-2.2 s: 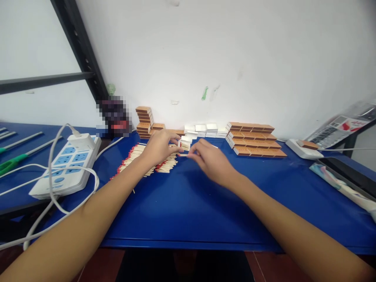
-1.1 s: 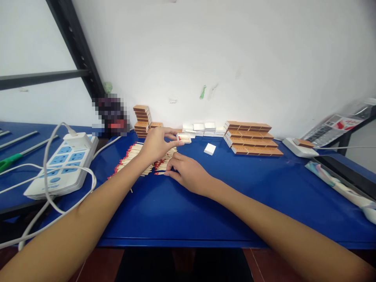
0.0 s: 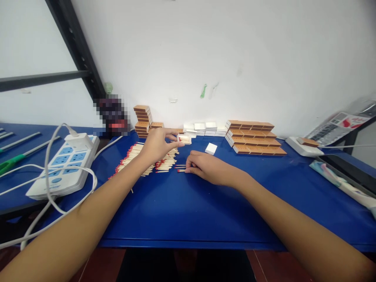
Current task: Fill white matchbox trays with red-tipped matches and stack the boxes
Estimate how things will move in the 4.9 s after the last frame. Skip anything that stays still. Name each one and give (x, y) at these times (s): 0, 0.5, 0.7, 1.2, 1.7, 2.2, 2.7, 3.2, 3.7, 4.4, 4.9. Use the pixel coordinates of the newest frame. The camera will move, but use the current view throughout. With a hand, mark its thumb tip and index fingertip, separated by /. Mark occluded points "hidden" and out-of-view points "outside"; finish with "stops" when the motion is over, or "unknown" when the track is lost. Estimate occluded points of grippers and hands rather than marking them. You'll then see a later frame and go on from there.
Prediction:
white matchbox tray: (184, 140) (191, 151) (190, 147) (185, 140) (190, 150) (186, 137) (185, 136) (184, 138) (187, 148) (187, 139) (182, 142)
small bunch of red-tipped matches: (183, 171) (192, 148) (191, 145) hidden hidden hidden hidden hidden hidden hidden hidden
small bunch of red-tipped matches: (180, 166) (180, 166) (180, 166) (180, 167) (192, 146) hidden hidden hidden hidden hidden hidden
small bunch of red-tipped matches: hidden hidden hidden hidden hidden hidden (163, 176) (182, 165) (189, 149) hidden hidden
left hand: (184, 144)/(181, 138) (190, 156)/(189, 148) (190, 153)/(187, 145) (185, 144)/(181, 137) (190, 156)/(187, 146) (187, 141)/(181, 135) (186, 141)/(180, 135) (185, 142)/(179, 137) (185, 154)/(184, 145) (188, 145)/(182, 139) (183, 148)/(180, 140)
right hand: (188, 169)/(190, 172) (197, 148)/(198, 149) (196, 146)/(198, 148) (184, 167)/(187, 167) (198, 146)/(199, 147) (178, 166)/(178, 163) (169, 176)/(171, 176) (186, 165)/(190, 167) (196, 149)/(199, 151) (191, 152)/(192, 153) (189, 160)/(190, 163)

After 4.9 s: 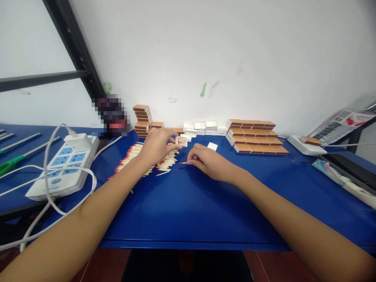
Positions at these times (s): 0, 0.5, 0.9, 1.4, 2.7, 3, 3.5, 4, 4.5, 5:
white matchbox tray: (182, 142) (192, 149) (186, 137) (186, 137) (192, 146) (186, 136) (185, 137) (186, 145) (192, 147) (187, 137)
small bunch of red-tipped matches: (184, 163) (192, 146) hidden hidden hidden hidden hidden hidden hidden hidden
small bunch of red-tipped matches: hidden hidden hidden (161, 174) (192, 143) hidden hidden hidden hidden hidden
small bunch of red-tipped matches: hidden hidden hidden hidden (164, 171) (164, 171) (166, 173) (186, 150) (192, 145) hidden
left hand: (183, 148)/(180, 140) (192, 156)/(189, 146) (187, 141)/(182, 135) (187, 140)/(181, 135) (192, 150)/(188, 143) (187, 141)/(182, 136) (186, 140)/(181, 135) (184, 149)/(183, 141) (191, 153)/(189, 145) (188, 142)/(183, 137)
right hand: (189, 160)/(190, 163) (197, 145)/(197, 147) (179, 166)/(177, 165) (168, 174)/(170, 174) (199, 140)/(197, 142) (177, 163)/(175, 160) (171, 173)/(173, 173) (191, 150)/(192, 153) (197, 143)/(197, 145) (183, 156)/(183, 158)

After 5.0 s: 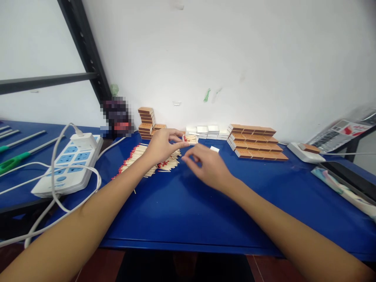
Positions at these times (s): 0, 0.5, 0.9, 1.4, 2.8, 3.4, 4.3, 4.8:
white matchbox tray: (190, 139) (189, 139) (189, 139) (189, 141) (192, 147) (194, 151) stops
small bunch of red-tipped matches: hidden hidden (163, 171) (168, 178) (193, 145) hidden hidden hidden
left hand: (191, 145)/(186, 139) (189, 144)/(185, 138) (189, 144)/(185, 138) (189, 145)/(185, 139) (192, 153)/(189, 144) (195, 157)/(193, 149) stops
right hand: (185, 158)/(186, 160) (170, 174)/(166, 172) (168, 174)/(164, 171) (172, 174)/(174, 175) (198, 149)/(197, 151) (195, 150)/(196, 151) stops

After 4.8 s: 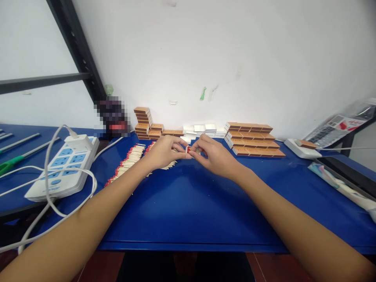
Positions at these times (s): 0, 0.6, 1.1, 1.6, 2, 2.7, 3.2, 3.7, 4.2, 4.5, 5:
white matchbox tray: (192, 151) (186, 140) (186, 140) (186, 140) (186, 139) (185, 140) (184, 142) (187, 146) (186, 139) stops
small bunch of red-tipped matches: hidden hidden (158, 175) (165, 172) (163, 172) (164, 176) (168, 172) (187, 144) hidden hidden hidden
left hand: (192, 159)/(190, 150) (185, 144)/(181, 139) (186, 145)/(181, 139) (185, 145)/(181, 140) (185, 145)/(181, 139) (185, 144)/(181, 139) (183, 146)/(180, 140) (187, 152)/(183, 145) (186, 145)/(181, 140) stops
right hand: (192, 152)/(193, 153) (169, 173)/(166, 171) (164, 176)/(166, 176) (172, 172)/(175, 174) (168, 173)/(170, 173) (169, 174)/(168, 174) (174, 169)/(175, 170) (195, 146)/(195, 148) (183, 156)/(184, 156) (170, 173)/(171, 174) (167, 171)/(167, 173)

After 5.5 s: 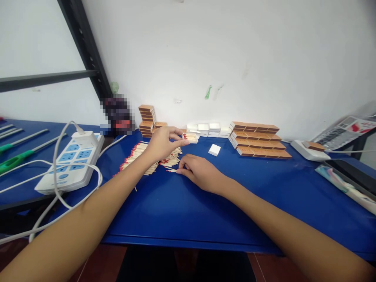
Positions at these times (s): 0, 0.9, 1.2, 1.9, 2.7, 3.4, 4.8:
small bunch of red-tipped matches: (172, 171) (169, 171) (168, 173) (192, 141) hidden hidden hidden
small bunch of red-tipped matches: hidden hidden hidden hidden (166, 167) (168, 171) (176, 170)
right hand: (179, 171)/(181, 172) (177, 172)/(178, 174) (178, 172)/(177, 174) (199, 143)/(199, 144) (172, 171)/(171, 169) (173, 171)/(174, 170) (181, 167)/(183, 169)

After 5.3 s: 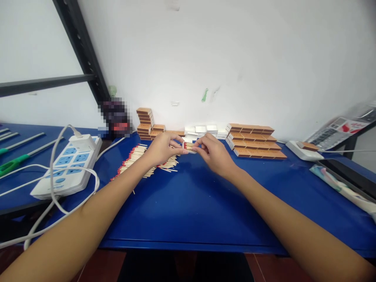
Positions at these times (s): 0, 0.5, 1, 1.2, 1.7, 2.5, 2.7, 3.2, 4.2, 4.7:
white matchbox tray: (190, 147) (188, 145) (197, 165) (197, 167) (195, 161) (192, 152) (193, 153) (197, 155) (200, 153) (203, 169)
brown matchbox sleeve: (180, 133) (180, 133) (179, 131) (177, 131) (177, 130) (217, 163) (219, 165) (217, 157) (218, 154) (209, 167)
left hand: (189, 154)/(185, 145) (190, 149)/(184, 146) (196, 169)/(192, 162) (197, 170)/(193, 164) (196, 165)/(190, 161) (193, 157)/(186, 152) (194, 158)/(187, 153) (197, 159)/(191, 153) (200, 159)/(196, 152) (206, 185)/(202, 166)
right hand: (194, 148)/(195, 149) (206, 139)/(207, 142) (178, 136)/(179, 131) (176, 134)/(175, 129) (177, 131)/(177, 129) (216, 169)/(219, 165) (219, 173)/(219, 165) (216, 168)/(219, 162) (216, 164)/(217, 156) (211, 174)/(202, 162)

